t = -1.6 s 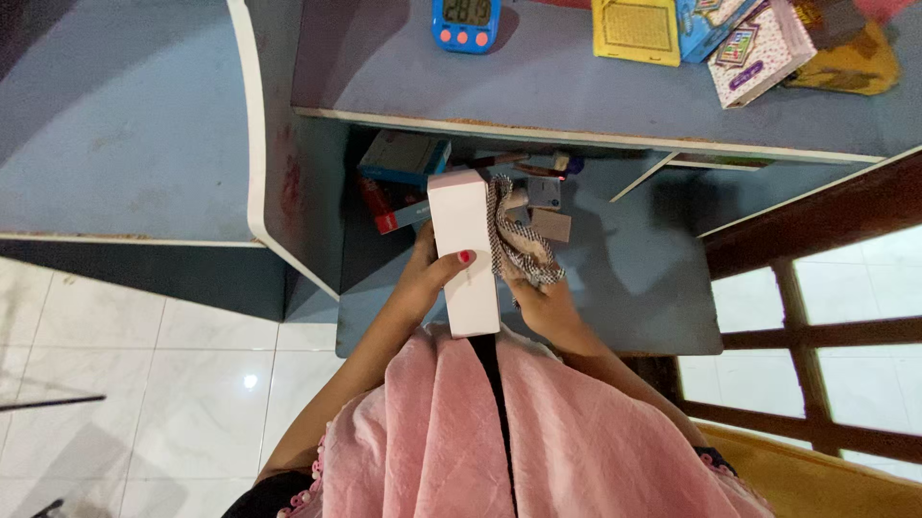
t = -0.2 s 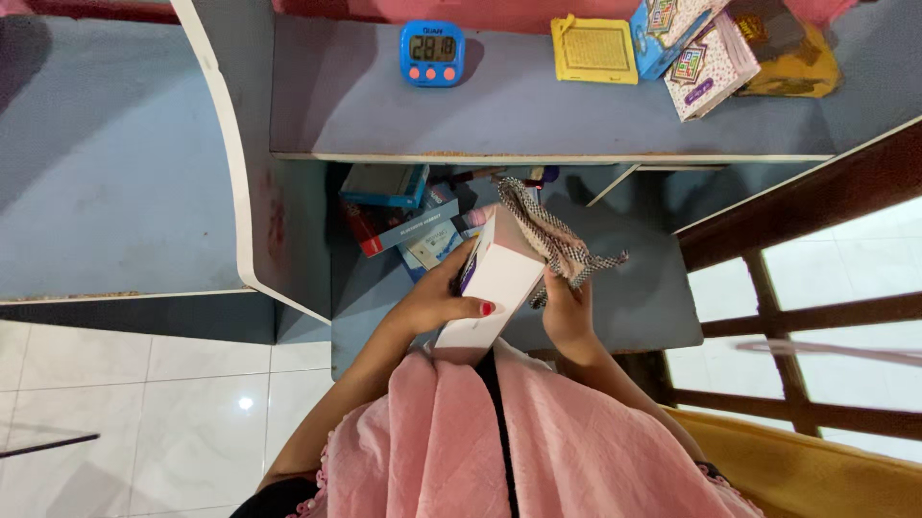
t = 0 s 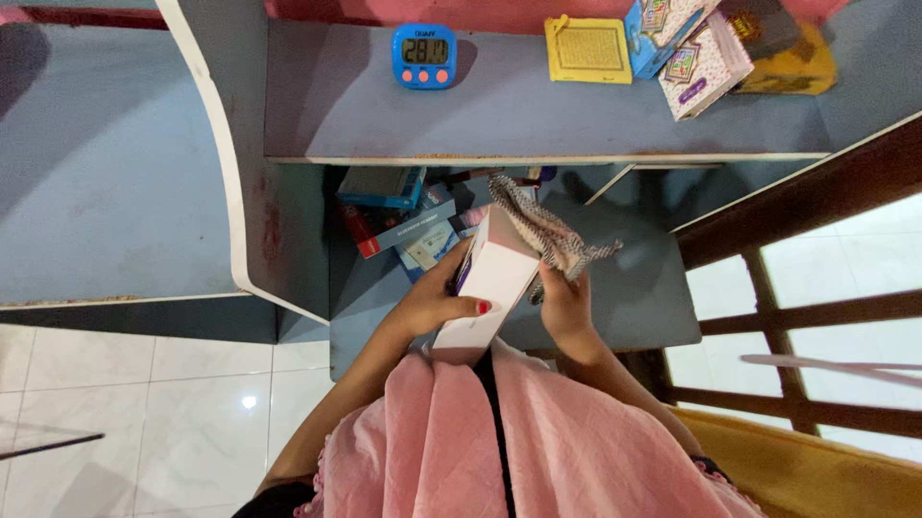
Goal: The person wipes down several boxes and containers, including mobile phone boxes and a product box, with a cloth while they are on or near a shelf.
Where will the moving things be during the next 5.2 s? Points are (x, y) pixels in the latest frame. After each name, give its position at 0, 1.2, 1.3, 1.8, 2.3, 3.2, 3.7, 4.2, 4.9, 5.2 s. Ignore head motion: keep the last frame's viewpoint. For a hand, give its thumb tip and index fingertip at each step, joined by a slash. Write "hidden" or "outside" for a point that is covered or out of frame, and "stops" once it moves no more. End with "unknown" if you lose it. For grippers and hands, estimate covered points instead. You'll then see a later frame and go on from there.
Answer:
white Redmi phone box: (484, 285) (479, 293) (481, 292) (466, 296) (452, 276) (117, 34) (263, 49) hidden hidden hidden
checkered beige cloth: (545, 235) (527, 227) (528, 223) (518, 240) (525, 247) (473, 256) (467, 250) (511, 256) (577, 258) (582, 261)
left hand: (483, 310)/(479, 238) (474, 314)/(473, 239) (474, 314)/(472, 243) (467, 313)/(461, 241) (444, 304)/(444, 254) (148, 7)/outside (238, 17)/(230, 28) (188, 43)/(159, 9) (409, 212)/(400, 207) (346, 184)/(362, 205)
right hand: (547, 263)/(539, 247) (538, 245)/(540, 224) (540, 248)/(536, 233) (523, 268)/(522, 246) (510, 274)/(498, 253) (510, 250)/(485, 237) (505, 245)/(485, 235) (532, 255)/(524, 248) (594, 260)/(583, 254) (600, 262)/(588, 256)

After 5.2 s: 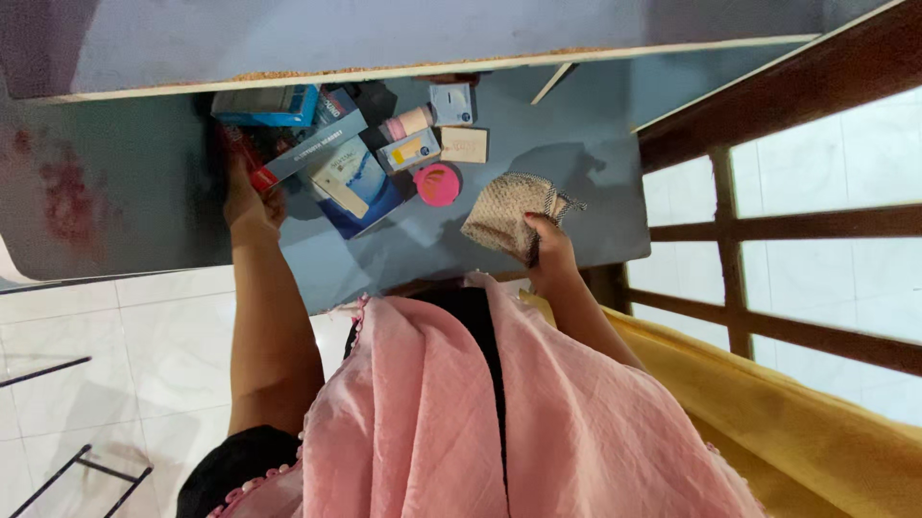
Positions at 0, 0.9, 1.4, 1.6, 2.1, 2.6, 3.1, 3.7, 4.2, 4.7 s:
checkered beige cloth: (513, 214) (385, 235) (292, 351) (267, 387) (348, 351) (354, 354) (340, 364) (370, 304) (403, 235) (309, 169)
red and blue BT520 headset box: (295, 144) (335, 281) (206, 391) (172, 414) (184, 455) (214, 421) (232, 430) (290, 409) (336, 340) (340, 323)
left hand: (235, 158)/(262, 178) (348, 326)/(327, 291) (235, 447)/(198, 397) (193, 478)/(153, 424) (145, 517)/(153, 440) (191, 469)/(137, 402) (280, 474)/(214, 418) (268, 467)/(252, 345) (232, 327)/(279, 310) (239, 353)/(295, 312)
right hand: (532, 215)/(521, 207) (381, 288)/(372, 226) (295, 374)/(281, 332) (267, 430)/(252, 389) (334, 373)/(327, 354) (325, 379)/(327, 349) (314, 386)/(320, 366) (359, 331)/(355, 293) (405, 265)/(403, 238) (325, 203)/(326, 195)

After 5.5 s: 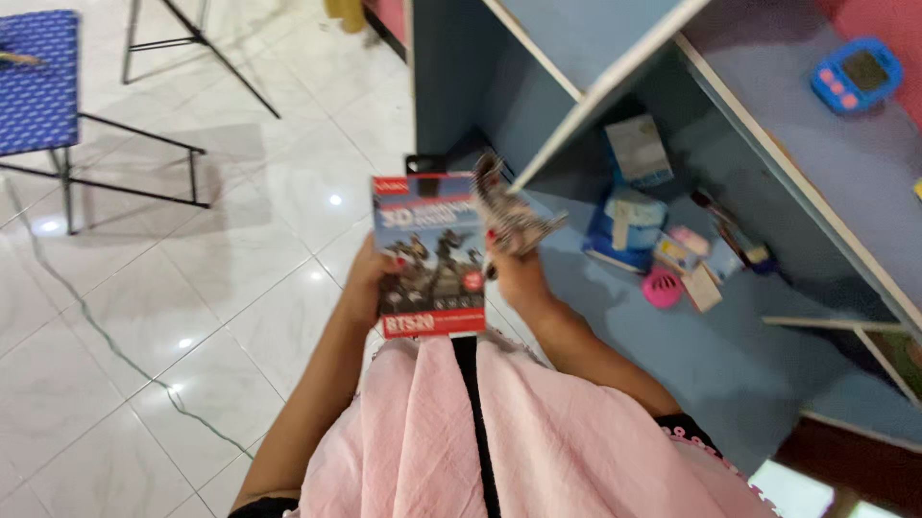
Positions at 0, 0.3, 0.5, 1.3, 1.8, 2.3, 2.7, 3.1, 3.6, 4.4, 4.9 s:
checkered beige cloth: (509, 213) (397, 253) (407, 221) (286, 252) (321, 253) (329, 270) (389, 244) (390, 323) (428, 476) outside outside
red and blue BT520 headset box: (428, 255) (280, 221) (321, 261) (200, 283) (202, 278) (199, 258) (312, 264) (313, 330) (351, 495) outside (218, 505)
left hand: (391, 261)/(403, 225) (257, 243)/(268, 220) (267, 267)/(286, 253) (148, 301)/(163, 260) (165, 298)/(173, 258) (148, 287)/(168, 256) (271, 292)/(237, 239) (314, 365)/(256, 300) outside/(333, 419) outside outside/(230, 498)
right hand: (486, 245)/(484, 229) (415, 296)/(402, 275) (385, 239)/(379, 230) (253, 289)/(254, 275) (301, 271)/(302, 257) (307, 306)/(313, 307) (344, 270)/(350, 245) (346, 348)/(354, 315) (412, 502)/(410, 476) outside outside

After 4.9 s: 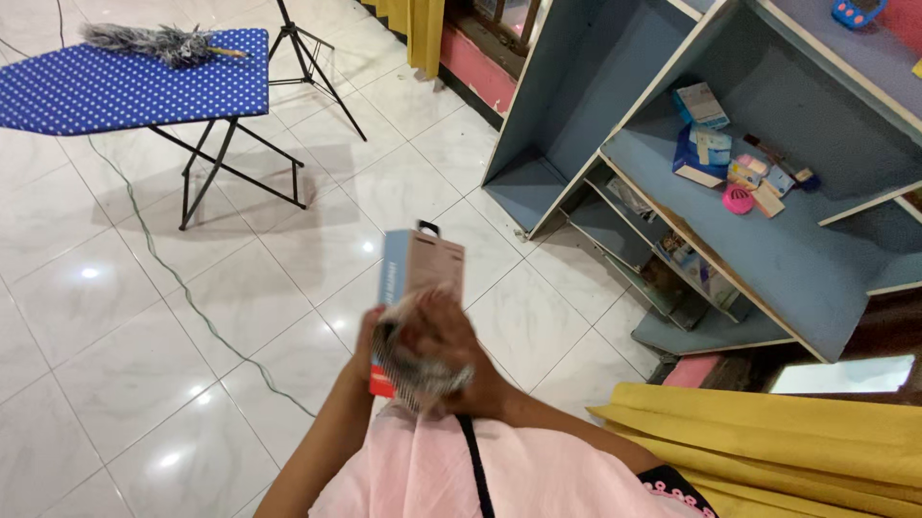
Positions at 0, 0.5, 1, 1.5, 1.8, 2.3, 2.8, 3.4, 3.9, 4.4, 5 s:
checkered beige cloth: (418, 355) (459, 368) (635, 386) (666, 353) (658, 302) (589, 231) (538, 116) (559, 60) (551, 78) (593, 52) (590, 37)
red and blue BT520 headset box: (419, 302) (463, 296) (601, 309) (617, 308) (605, 307) (557, 239) (508, 119) (532, 94) (521, 74) (537, 60) (528, 48)
left hand: (369, 309)/(421, 307) (422, 292)/(461, 286) (560, 294)/(605, 298) (583, 295)/(619, 297) (579, 292)/(603, 302) (540, 224)/(561, 231) (493, 112)/(516, 124) (497, 80)/(526, 89) (521, 65)/(497, 80) (539, 30)/outside (474, 41)/(452, 15)
right hand: (419, 389)/(409, 332) (464, 403)/(449, 346) (639, 435)/(640, 348) (659, 375)/(667, 331) (655, 332)/(663, 277) (584, 235)/(578, 212) (534, 135)/(525, 116) (561, 91)/(553, 46) (551, 96)/(538, 90) (580, 74)/(572, 76) (573, 68)/(560, 58)

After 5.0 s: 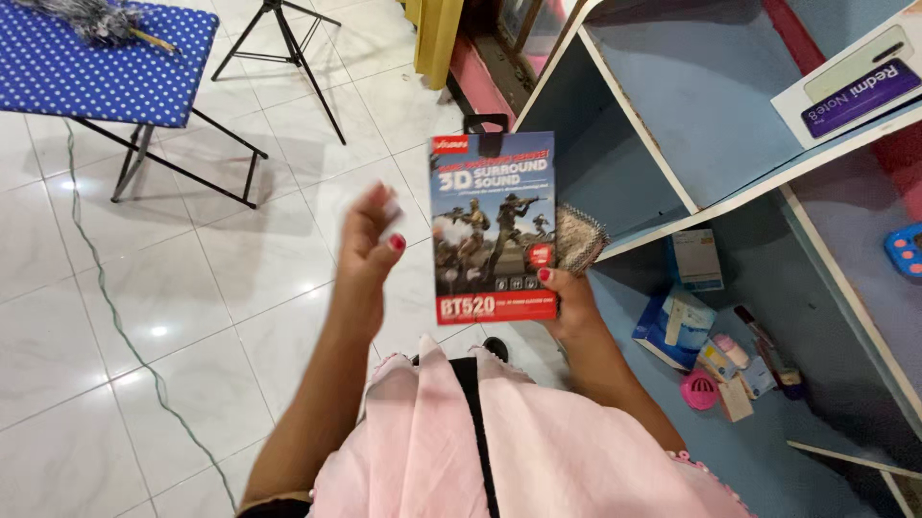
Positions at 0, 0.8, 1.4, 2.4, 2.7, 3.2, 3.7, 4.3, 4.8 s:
checkered beige cloth: (578, 239) (521, 274) (639, 298) (631, 414) (599, 449) (531, 510) outside outside outside
red and blue BT520 headset box: (494, 227) (439, 290) (505, 319) (583, 398) (557, 431) outside outside outside outside
left hand: (399, 244)/(382, 193) (417, 311)/(412, 285) (484, 329)/(479, 303) (561, 402)/(554, 393) (538, 443)/(529, 426) outside/(438, 510) outside outside outside
right hand: (543, 276)/(535, 248) (486, 293)/(486, 274) (605, 308)/(627, 286) (613, 455)/(633, 401) (599, 491)/(589, 447) outside/(522, 512) outside outside outside

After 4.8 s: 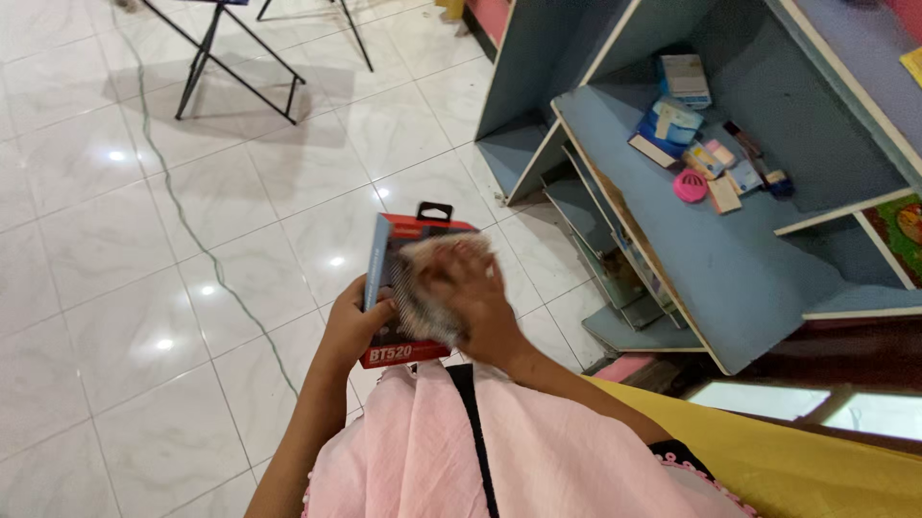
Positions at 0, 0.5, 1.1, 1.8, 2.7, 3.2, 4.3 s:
checkered beige cloth: (436, 288) (491, 285) (523, 240) (586, 141) outside outside (631, 62)
red and blue BT520 headset box: (415, 291) (455, 275) (489, 225) (537, 179) outside outside (580, 40)
left hand: (392, 303)/(391, 281) (433, 287)/(430, 268) (474, 234)/(464, 226) (518, 185)/(509, 177) outside outside outside/(625, 35)
right hand: (436, 327)/(430, 279) (498, 314)/(484, 270) (528, 274)/(516, 236) (584, 170)/(583, 143) outside outside (619, 77)/(621, 56)

